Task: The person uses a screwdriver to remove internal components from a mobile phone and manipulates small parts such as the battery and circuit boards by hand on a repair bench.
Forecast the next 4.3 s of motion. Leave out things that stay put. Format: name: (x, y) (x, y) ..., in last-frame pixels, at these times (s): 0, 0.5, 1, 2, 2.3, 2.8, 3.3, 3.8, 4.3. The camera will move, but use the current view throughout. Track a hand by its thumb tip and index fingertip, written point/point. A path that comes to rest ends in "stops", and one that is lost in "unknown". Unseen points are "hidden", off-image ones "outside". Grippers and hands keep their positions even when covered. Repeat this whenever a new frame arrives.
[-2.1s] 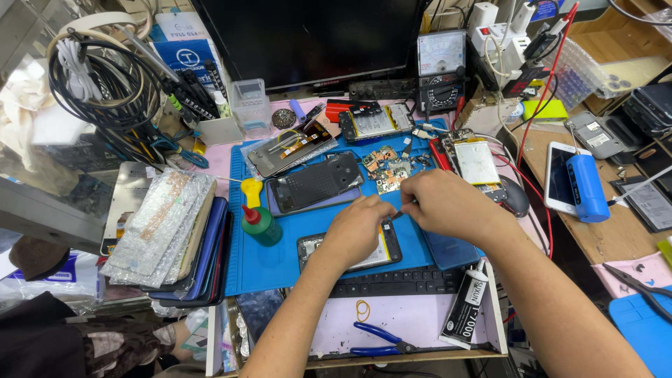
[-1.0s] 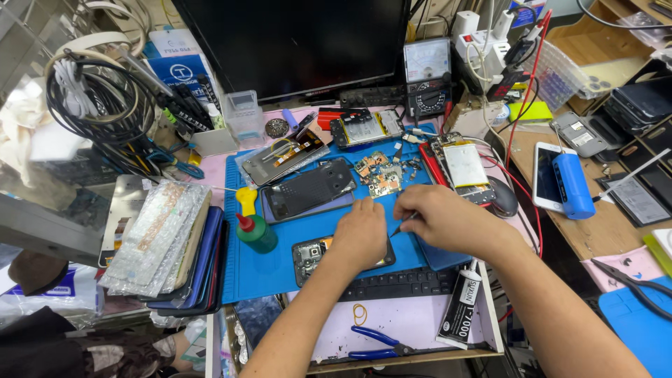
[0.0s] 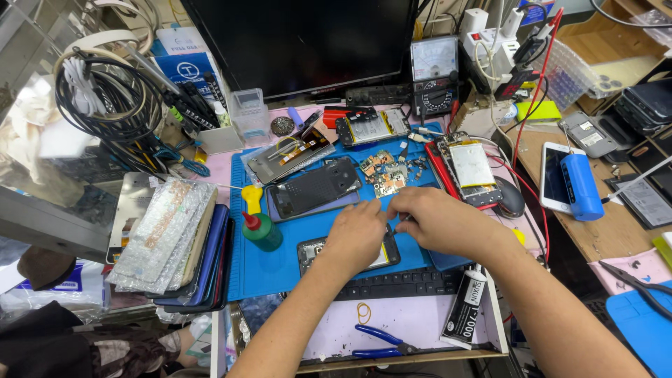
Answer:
small precision screwdriver: (399, 218) (391, 220) (388, 222) (407, 218) (411, 227) (406, 224) (400, 224) (401, 219) (391, 220)
left hand: (376, 233)/(379, 226) (371, 234)/(380, 231) (376, 232)/(382, 231) (380, 237)/(376, 228) (368, 210)/(357, 209) (336, 268)/(368, 261) outside (328, 306)/(326, 280) (389, 239)/(373, 177)
right hand: (400, 231)/(391, 218) (396, 225)/(391, 217) (394, 225)/(386, 215) (422, 218)/(416, 214) (416, 227)/(417, 223) (400, 233)/(403, 223) (396, 231)/(396, 208) (392, 227)/(396, 210) (385, 226)/(395, 213)

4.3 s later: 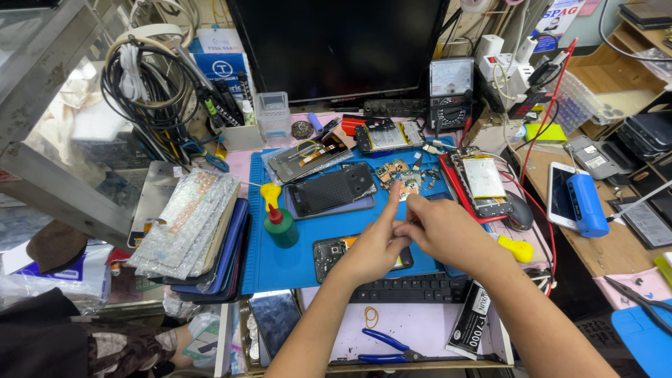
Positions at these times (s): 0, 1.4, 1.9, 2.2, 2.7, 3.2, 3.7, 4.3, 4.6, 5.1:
small precision screwdriver: (408, 223) (405, 226) (406, 235) (404, 234) (435, 239) (435, 238) (400, 222) (363, 223) (355, 219) (359, 220)
left hand: (405, 241)/(393, 181) (397, 249)/(396, 243) (400, 248)/(394, 243) (398, 247)/(394, 241) (402, 247)/(395, 240) (383, 212)/(388, 197) (335, 283)/(315, 239) (335, 287)/(316, 230) (334, 288)/(317, 235) (336, 288)/(320, 236)
right hand: (402, 227)/(412, 216) (404, 235)/(412, 229) (419, 234)/(395, 219) (410, 231)/(401, 218) (438, 236)/(433, 221) (434, 239)/(430, 224) (393, 229)/(396, 198) (362, 224)/(362, 212) (355, 221)/(355, 206) (356, 223)/(355, 207)

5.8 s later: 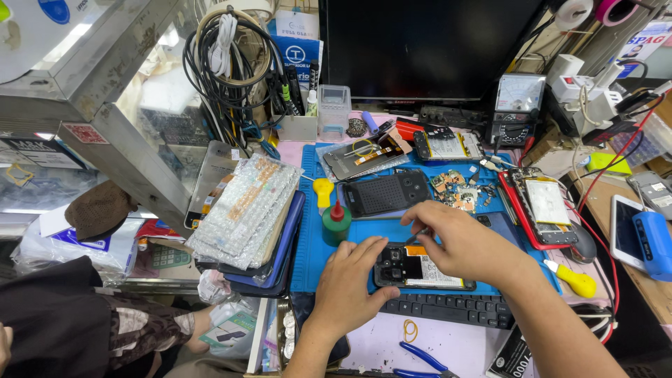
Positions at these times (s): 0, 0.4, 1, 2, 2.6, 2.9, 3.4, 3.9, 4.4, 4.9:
small precision screwdriver: (420, 234) (412, 234) (414, 239) (447, 235) (483, 257) (474, 334) (470, 333) (468, 335) (467, 339) (469, 342)
left hand: (399, 296)/(383, 241) (399, 296)/(383, 241) (398, 298)/(384, 243) (401, 253)/(395, 249) (396, 254)/(397, 246) (390, 252)/(391, 244) (396, 251)/(393, 241) (396, 246)/(388, 235) (442, 219)/(444, 214) (446, 217)/(447, 216)
right hand: (422, 240)/(407, 224) (417, 237)/(392, 226) (423, 235)/(400, 233) (443, 242)/(438, 228) (477, 271)/(457, 250) (465, 312)/(434, 259) (465, 315)/(438, 268) stops

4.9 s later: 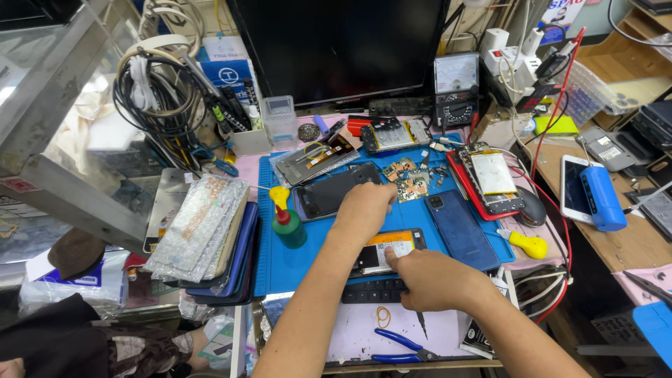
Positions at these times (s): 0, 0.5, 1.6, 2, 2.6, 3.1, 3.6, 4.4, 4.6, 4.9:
small precision screwdriver: (420, 318) (364, 238) (354, 237) hidden hidden hidden hidden (349, 245) (350, 247) (373, 225)
left hand: (387, 203)/(388, 201) (332, 250)/(352, 239) (358, 247)/(362, 242) (357, 249)/(363, 244) (356, 248)/(364, 243) (356, 248)/(363, 245) (360, 250)/(356, 242) (337, 259)/(338, 256) (352, 259)/(347, 256) (349, 261)/(350, 256)
right hand: (410, 297)/(389, 252) (365, 233)/(361, 211) (363, 245)/(345, 233) (349, 243)/(350, 230) (350, 237)/(349, 223) (349, 238)/(346, 224) (354, 252)/(341, 233) (355, 254)/(339, 236) (357, 249)/(341, 237) (376, 222)/(372, 211)

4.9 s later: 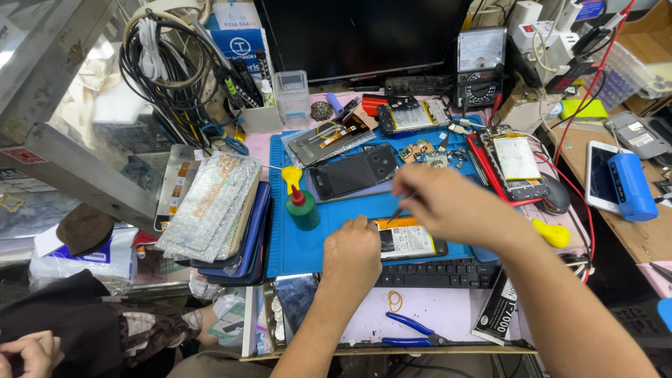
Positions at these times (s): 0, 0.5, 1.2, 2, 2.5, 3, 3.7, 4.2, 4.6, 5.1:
small precision screwdriver: (400, 209) (457, 308) (456, 314) (453, 314) (453, 314) (453, 315) (403, 230) hidden hidden hidden
left hand: (368, 246)/(370, 240) (372, 249)/(372, 237) (375, 227)/(364, 221) (371, 242)/(371, 235) (368, 236)/(367, 230) (414, 190)/(413, 185) (367, 245)/(386, 239) (367, 247)/(380, 242) (371, 254)/(381, 246) (383, 253)/(383, 244)
right hand: (403, 206)/(399, 194) (452, 281)/(428, 239) (450, 287)/(433, 241) (447, 289)/(434, 241) (450, 287)/(433, 241) (450, 289)/(435, 241) (393, 238)/(385, 216) (386, 237)/(376, 220) (379, 252)/(371, 240) (379, 250)/(378, 235)

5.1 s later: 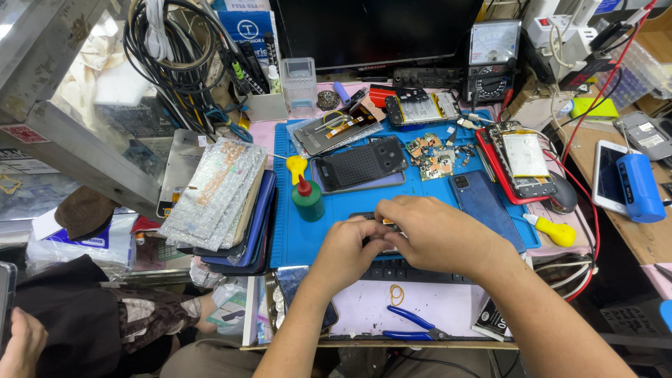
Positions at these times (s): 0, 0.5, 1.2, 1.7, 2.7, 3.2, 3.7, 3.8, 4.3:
left hand: (390, 246)/(390, 237) (375, 249)/(379, 216) (377, 264)/(378, 223) (380, 250)/(377, 249) (378, 257)/(375, 239) (405, 226)/(399, 216) (409, 191)/(410, 188) (394, 202)/(397, 195) (352, 233)/(372, 222)
right hand: (387, 242)/(386, 227) (383, 250)/(370, 221) (391, 243)/(384, 227) (389, 242)/(381, 225) (451, 284)/(435, 239) (455, 283)/(437, 239) (443, 290)/(430, 237) (439, 289)/(429, 245) (380, 230)/(384, 220)

